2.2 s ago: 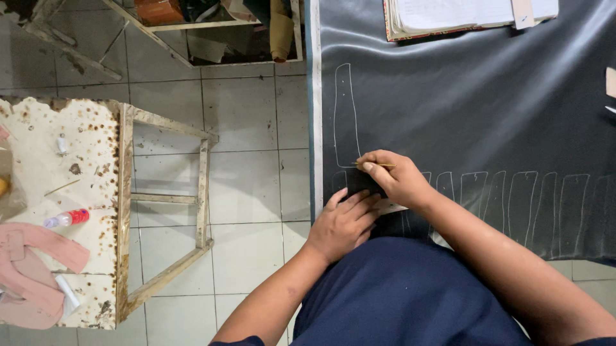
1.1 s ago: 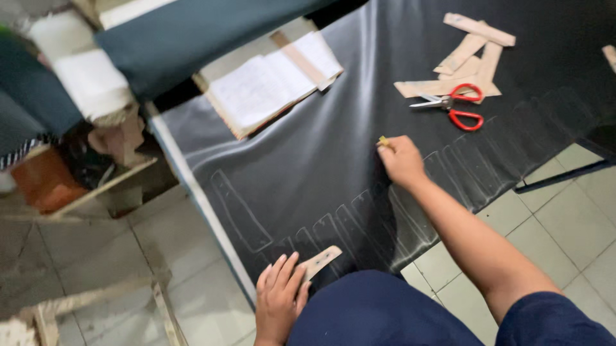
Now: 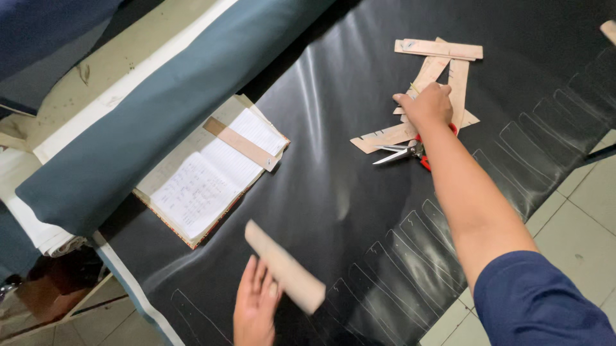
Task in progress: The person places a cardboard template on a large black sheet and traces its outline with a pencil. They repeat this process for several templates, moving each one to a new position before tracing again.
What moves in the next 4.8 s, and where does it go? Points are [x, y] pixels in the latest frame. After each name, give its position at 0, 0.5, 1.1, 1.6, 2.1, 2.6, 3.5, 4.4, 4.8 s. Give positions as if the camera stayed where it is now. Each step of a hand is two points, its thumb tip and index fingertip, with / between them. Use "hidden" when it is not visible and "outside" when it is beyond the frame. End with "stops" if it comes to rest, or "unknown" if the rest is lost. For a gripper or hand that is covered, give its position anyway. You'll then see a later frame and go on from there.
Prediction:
thin yellow pencil: [415, 89] [469, 89] [467, 102] [436, 93] [406, 84] [413, 83] [512, 174] [467, 141] [447, 126]
curved tapered cardboard template: [284, 267] [295, 212] stops
rectangular cardboard template: [458, 91] [435, 84] [412, 99] [372, 99] stops
stack of rectangular cardboard templates: [439, 49] [439, 49] [439, 49] [439, 49] [422, 70] [429, 79] [487, 137] [453, 127] [403, 118]
left hand: [273, 281]/[257, 257] [270, 317]/[265, 309] [266, 321]/[265, 314] [264, 323]/[264, 316] [265, 317]/[264, 314] [266, 321]/[266, 317] stops
right hand: [395, 94]/[428, 89] [448, 96]/[447, 88] [447, 109]/[441, 104] [435, 124]/[437, 109] [412, 95]/[399, 72] [413, 88]/[408, 84] [488, 167]/[485, 166] [444, 153]/[467, 132] [422, 133]/[427, 114]

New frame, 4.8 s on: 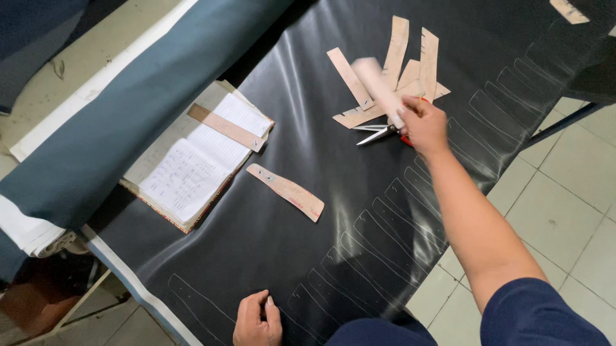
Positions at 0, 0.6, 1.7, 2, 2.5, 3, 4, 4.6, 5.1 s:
thin yellow pencil: [422, 99] [410, 117] [267, 274] [255, 280] [255, 274] [253, 279] [253, 279] [252, 280] [256, 277]
stack of rectangular cardboard templates: [380, 92] [313, 116] stops
left hand: [268, 300]/[266, 294] [270, 297]/[266, 291] [240, 314]/[223, 302] [239, 304]/[216, 286] [238, 304]/[216, 284] [239, 305]/[216, 285] [238, 302]/[216, 283] [239, 302]/[218, 282] [240, 301]/[229, 283]
right hand: [399, 106]/[403, 89] [411, 125]/[407, 109] [264, 285]/[266, 276] [264, 294]/[246, 279] [262, 279]/[247, 271] [258, 295]/[237, 276] [257, 295]/[236, 276] [256, 295]/[235, 276] [260, 292]/[241, 272]

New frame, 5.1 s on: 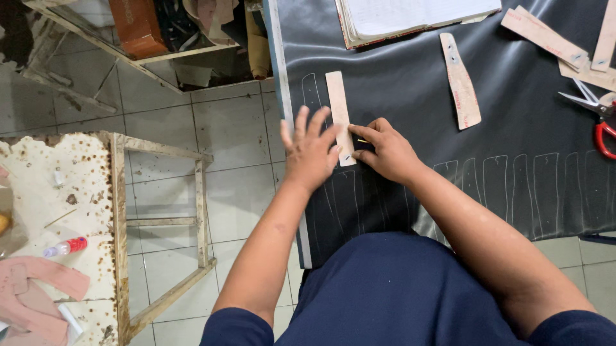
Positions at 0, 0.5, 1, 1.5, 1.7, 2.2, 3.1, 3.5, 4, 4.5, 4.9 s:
thin yellow pencil: [363, 141] hidden hidden hidden hidden hidden [360, 163] [345, 167] [358, 157] [370, 147] [379, 140]
rectangular cardboard template: [341, 118] [341, 116] [343, 115] [342, 119] [341, 119] [340, 118] [340, 118] [340, 117] [341, 119] [349, 120] [356, 117]
left hand: [339, 148]/[341, 128] [359, 154]/[344, 130] [369, 152]/[353, 139] [339, 136]/[336, 96] [336, 150]/[334, 98] [341, 155]/[335, 98] [341, 156]/[336, 103] [341, 141]/[338, 102] [328, 117]/[339, 103] [344, 157]/[340, 110] [353, 154]/[349, 100]
right hand: [356, 156]/[353, 128] [343, 110]/[344, 107] [332, 122]/[334, 121] [326, 67]/[327, 64] [328, 65]/[328, 64] [344, 68]/[346, 63] [365, 167]/[364, 162] [349, 171]/[346, 165] [341, 119]/[342, 116] [367, 155]/[365, 129] [373, 164]/[367, 125]

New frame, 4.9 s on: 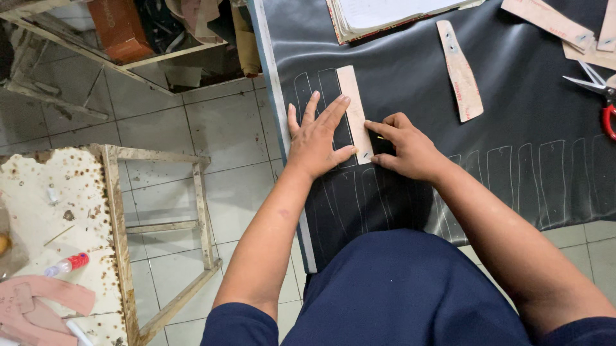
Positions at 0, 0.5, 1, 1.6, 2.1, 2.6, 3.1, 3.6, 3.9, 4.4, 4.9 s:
thin yellow pencil: [380, 137] [380, 139] [377, 140] [360, 99] [345, 63] [365, 111] [385, 161] [368, 164] hidden hidden hidden
rectangular cardboard template: [355, 114] [354, 115] [353, 115] [355, 116] [355, 116] [355, 115] [354, 115] [353, 115] [354, 115] [389, 122] [381, 116]
left hand: [354, 153]/[347, 98] [353, 152]/[345, 99] [353, 155]/[347, 109] [355, 154]/[349, 109] [354, 156]/[355, 116] [354, 155]/[354, 117] [353, 155]/[354, 115] [353, 155]/[353, 115] [347, 146]/[334, 103] [350, 143]/[336, 107] [373, 149]/[367, 106]
right hand: [376, 163]/[367, 123] [373, 163]/[366, 123] [371, 166]/[365, 124] [381, 87]/[377, 85] [352, 55]/[352, 55] [365, 76]/[366, 73] [388, 162]/[386, 158] [371, 166]/[371, 163] [369, 129]/[345, 120] [387, 127]/[401, 118] [400, 159]/[391, 127]

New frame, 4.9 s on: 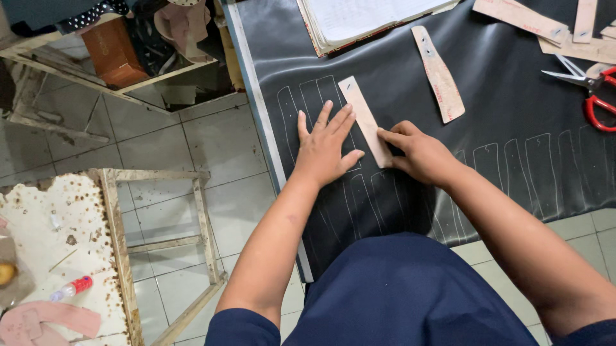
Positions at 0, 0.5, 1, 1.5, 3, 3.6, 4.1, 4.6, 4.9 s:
thin yellow pencil: hidden hidden hidden hidden [346, 68] [366, 117] [383, 159] [377, 165] hidden
rectangular cardboard template: [367, 122] [357, 119] stops
right hand: [389, 163]/[378, 131] [376, 167]/[368, 131] [374, 167]/[367, 131] [374, 166]/[366, 132] [348, 61]/[348, 61] [358, 64]/[359, 63] [389, 160]/[388, 156] [386, 168]/[384, 163] [396, 157]/[395, 156]

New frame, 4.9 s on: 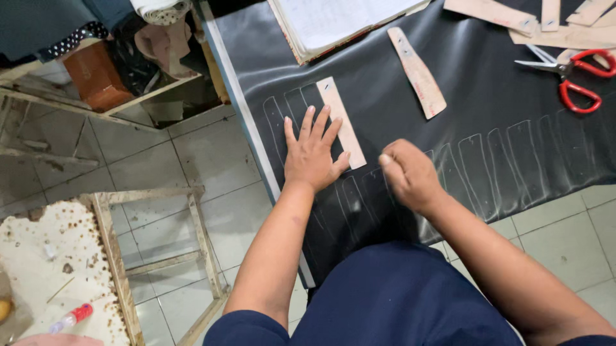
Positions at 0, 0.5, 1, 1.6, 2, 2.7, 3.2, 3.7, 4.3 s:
curved tapered cardboard template: [418, 74] [452, 49] [477, 41] stops
rectangular cardboard template: [342, 123] [341, 122] [341, 122] [341, 122] [355, 117] stops
left hand: [348, 155]/[339, 117] [345, 155]/[335, 117] [343, 155]/[329, 116] [345, 154]/[333, 117] [359, 147]/[344, 113] [359, 148]/[346, 114] [358, 148]/[345, 114] [364, 151]/[348, 116] [365, 150]/[351, 114]
right hand: [382, 156]/[382, 156] [439, 97]/[443, 78] [459, 86]/[461, 68] [457, 87]/[464, 65] [377, 148]/[371, 121] [377, 157]/[369, 126] [376, 159]/[367, 126] [387, 111]/[379, 113] [347, 63]/[343, 64]

